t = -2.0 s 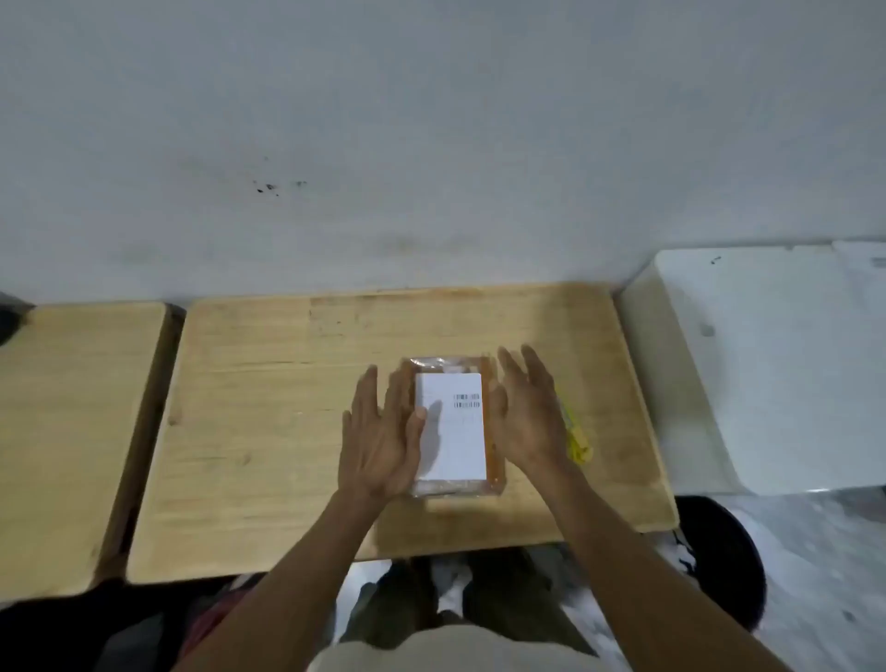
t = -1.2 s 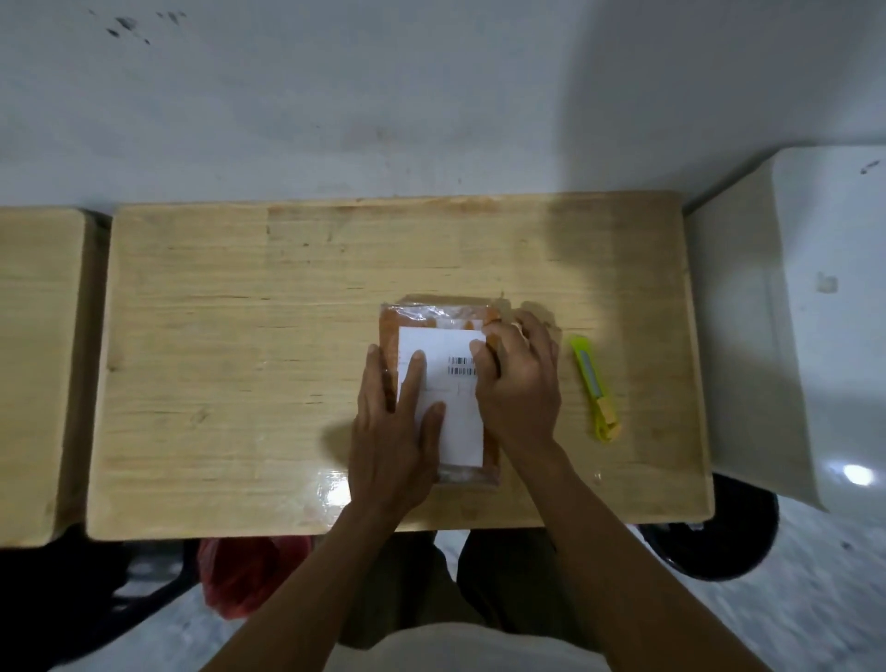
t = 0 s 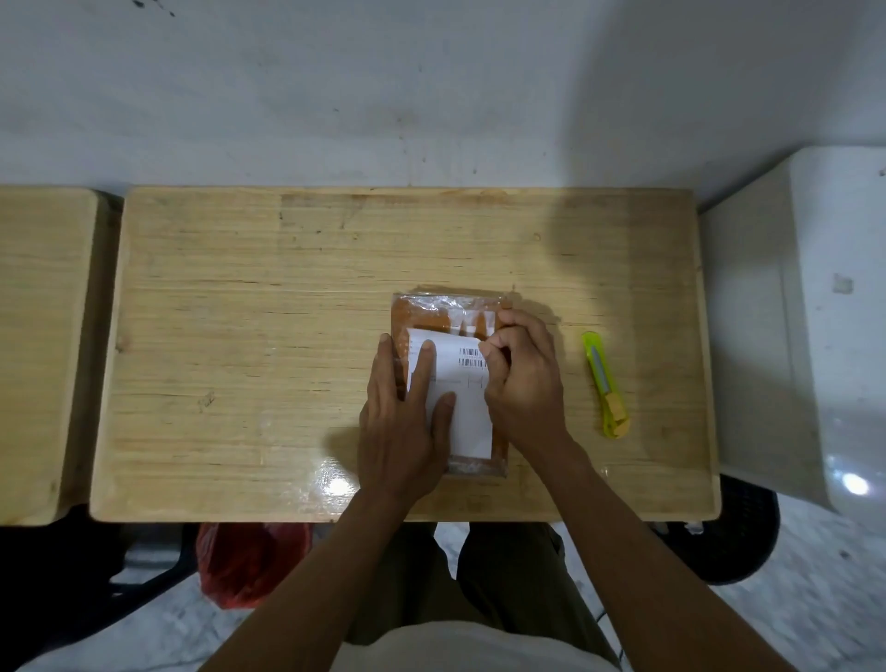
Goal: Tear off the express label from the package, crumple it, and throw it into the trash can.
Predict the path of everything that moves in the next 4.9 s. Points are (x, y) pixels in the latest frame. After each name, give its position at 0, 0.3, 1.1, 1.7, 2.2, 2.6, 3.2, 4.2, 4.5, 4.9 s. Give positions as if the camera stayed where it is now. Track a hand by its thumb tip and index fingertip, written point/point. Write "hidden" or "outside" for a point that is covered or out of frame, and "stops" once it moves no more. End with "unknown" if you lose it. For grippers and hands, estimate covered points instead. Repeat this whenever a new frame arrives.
white paper shipping label: (451, 392) (452, 396) (452, 394) (456, 400) (454, 401) (451, 405) (458, 424) (478, 382) (466, 383) (468, 406)
left hand: (449, 396)/(422, 343) (449, 398)/(423, 347) (451, 403)/(422, 350) (451, 403)/(424, 350) (455, 432)/(393, 366) (468, 474)/(388, 383) (471, 477)/(390, 381) (478, 460)/(406, 366) (477, 460)/(407, 371) (472, 464)/(402, 373)
right hand: (491, 345)/(490, 353) (481, 358)/(484, 367) (482, 350)/(485, 340) (475, 366)/(481, 379) (482, 353)/(487, 362) (484, 355)/(498, 374) (499, 385)/(494, 389) (531, 345)/(518, 360) (504, 355)/(512, 365) (493, 381)/(489, 381)

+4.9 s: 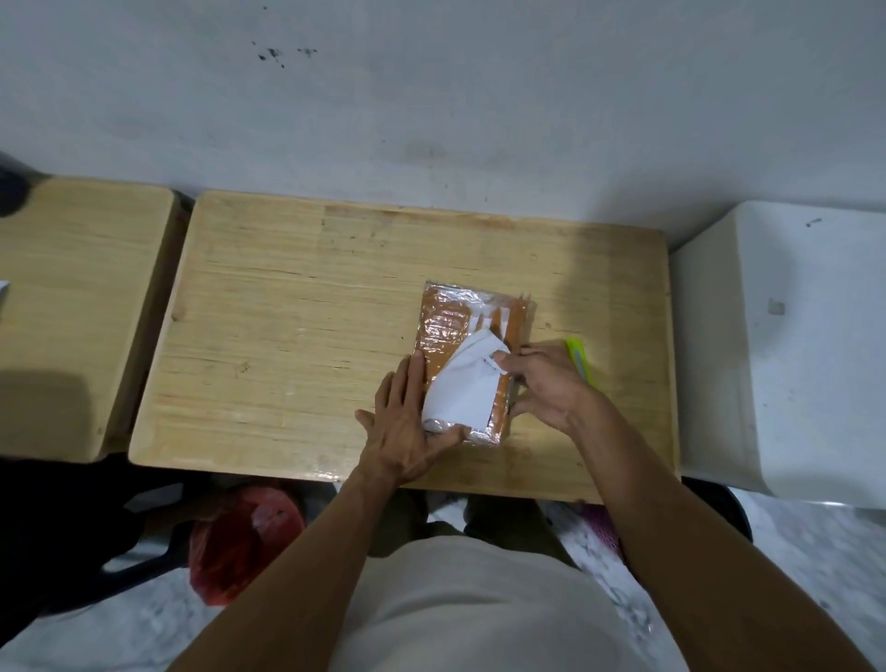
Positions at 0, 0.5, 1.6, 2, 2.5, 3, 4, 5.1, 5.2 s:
white paper shipping label: (467, 382) (498, 316) (485, 371) (499, 377) (499, 369) (486, 379) (502, 388) (518, 392) (516, 394)
left hand: (467, 427)/(414, 354) (474, 422)/(416, 342) (469, 382)/(455, 361) (463, 358)/(463, 384) (460, 363)/(459, 384) (447, 356)/(448, 375) (494, 347)/(492, 349) (517, 345)/(525, 358) (511, 347)/(516, 359)
right hand: (490, 361)/(486, 362) (536, 317)/(537, 326) (547, 355)/(537, 365) (561, 344)/(550, 358) (545, 349)/(552, 351) (531, 370)/(534, 344) (531, 347)/(528, 351) (538, 335)/(542, 330) (533, 339)/(532, 312)

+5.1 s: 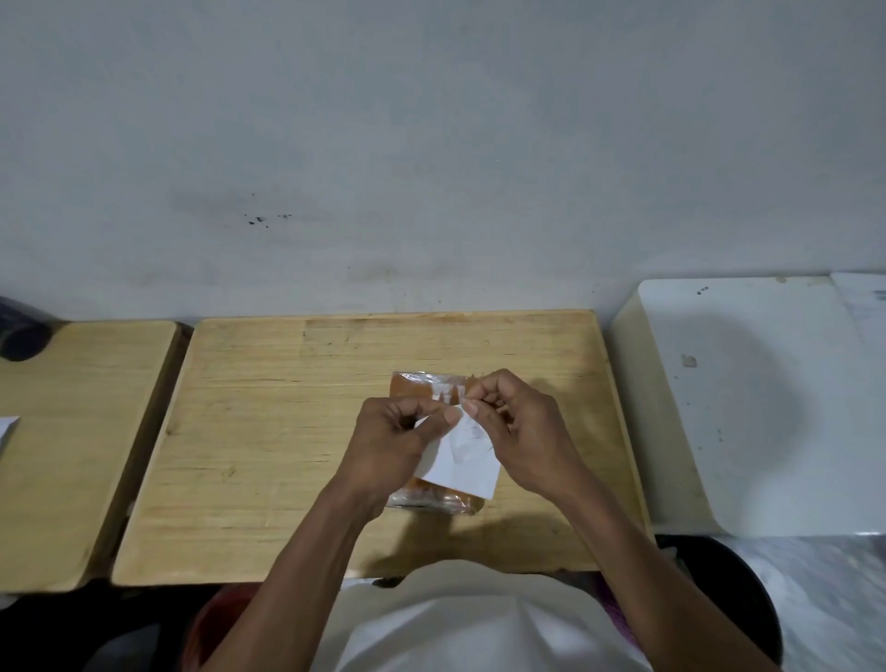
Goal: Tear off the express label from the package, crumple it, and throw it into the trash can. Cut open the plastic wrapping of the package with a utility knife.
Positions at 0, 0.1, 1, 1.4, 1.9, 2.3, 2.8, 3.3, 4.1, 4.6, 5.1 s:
white paper shipping label: (461, 453) (460, 455) (397, 416) (452, 451) (709, 593) outside (860, 662) hidden hidden hidden hidden
torn white label scrap: hidden hidden (556, 406) (572, 479) outside outside outside hidden hidden hidden hidden
left hand: (453, 412)/(460, 422) (449, 415)/(453, 423) (377, 375)/(382, 381) (451, 409)/(438, 431) (741, 555)/(713, 568) outside (858, 628)/(832, 598) (885, 636)/(852, 599) (703, 608)/(683, 578) (448, 598)/(438, 570) (419, 473)/(389, 444)
right hand: (470, 402)/(472, 397) (467, 406)/(463, 384) (593, 380)/(582, 389) (616, 469)/(613, 477) outside outside outside outside (772, 613)/(760, 600) (522, 589)/(518, 584) (541, 467)/(540, 459)

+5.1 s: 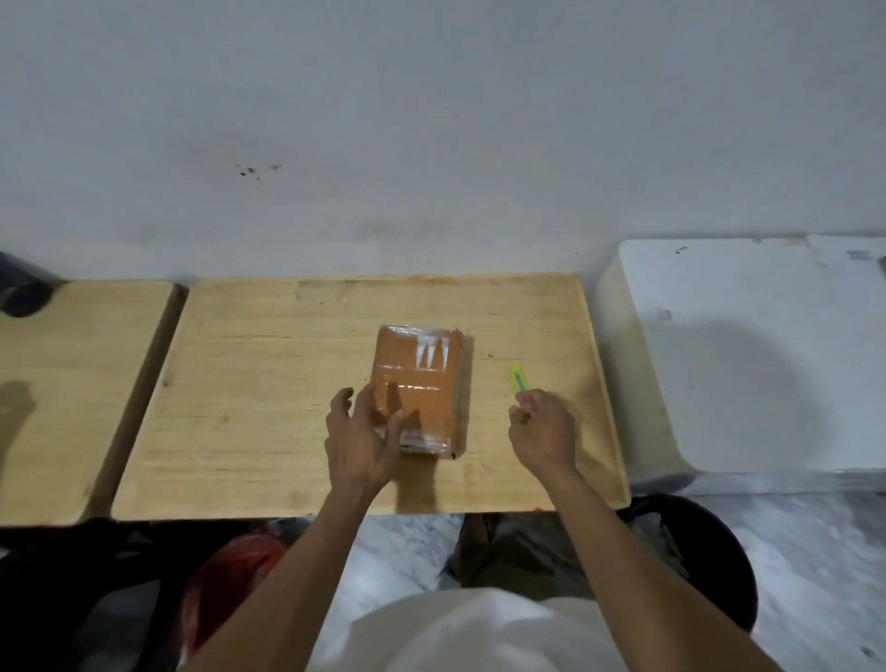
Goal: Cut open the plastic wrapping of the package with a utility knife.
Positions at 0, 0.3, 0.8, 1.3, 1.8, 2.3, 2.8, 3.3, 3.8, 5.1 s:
yellow-green utility knife: (522, 388) (522, 388) (526, 398) (513, 392) (479, 299) (488, 332) (447, 321) (419, 326) (413, 328) (408, 327)
left hand: (401, 408)/(374, 385) (438, 393)/(396, 359) (442, 401)/(395, 376) (446, 393)/(395, 373) stops
right hand: (518, 408)/(518, 403) (525, 399)/(533, 389) (529, 410)/(537, 398) (517, 402)/(519, 395) (478, 306)/(471, 292) (490, 336)/(487, 336) (462, 322)/(443, 307) (438, 317)/(415, 305) (430, 321)/(407, 309) (431, 317)/(412, 307)

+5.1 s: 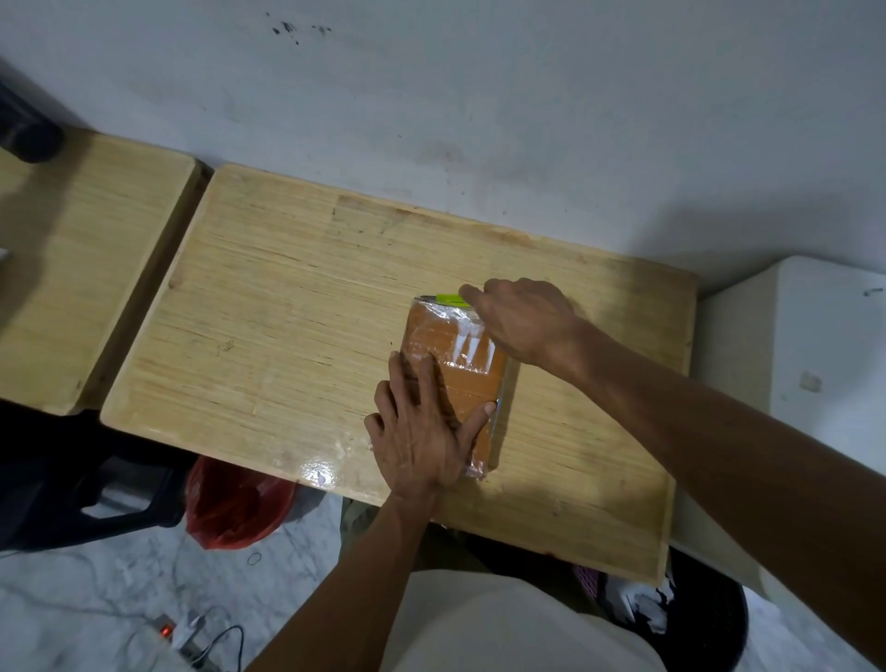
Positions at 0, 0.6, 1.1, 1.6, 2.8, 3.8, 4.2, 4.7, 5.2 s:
plastic-wrapped brown package: (451, 385) (451, 385) (451, 385) (451, 385) (454, 390) (460, 415) (470, 417) stops
yellow-green utility knife: (457, 301) (488, 307) (531, 320) (556, 325) (516, 439) (533, 375) (579, 402) (578, 453) (568, 441)
left hand: (486, 403)/(420, 358) (490, 401)/(424, 354) (490, 402)/(424, 355) (489, 402)/(424, 353) (483, 358)/(483, 289) (446, 411)/(410, 352) (464, 419)/(418, 354) (485, 420)/(462, 354) (480, 421)/(459, 355)
right hand: (490, 304)/(469, 281) (506, 326)/(494, 292) (562, 329)/(543, 308) (583, 337)/(564, 315) (509, 447)/(492, 454) (532, 389)/(527, 382) (578, 421)/(569, 432) (573, 465)/(595, 430) (563, 458)/(587, 425)

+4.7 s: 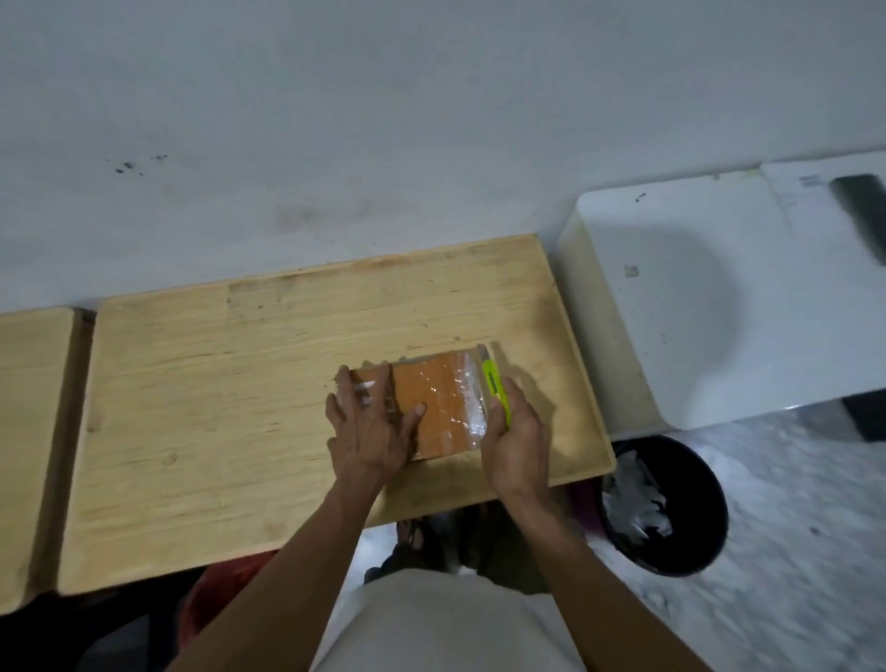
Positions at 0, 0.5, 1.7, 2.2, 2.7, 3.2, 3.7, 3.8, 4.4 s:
yellow-green utility knife: (497, 389) (487, 386) (481, 380) (484, 405) (494, 443) (505, 472) (517, 473) (519, 467) (530, 390)
right hand: (496, 399)/(502, 367) (490, 399)/(496, 367) (484, 420)/(488, 370) (490, 441)/(491, 396) (504, 479)/(504, 434) (515, 506)/(511, 468) (519, 484)/(517, 449) (518, 469)/(524, 449) (530, 405)/(533, 364)

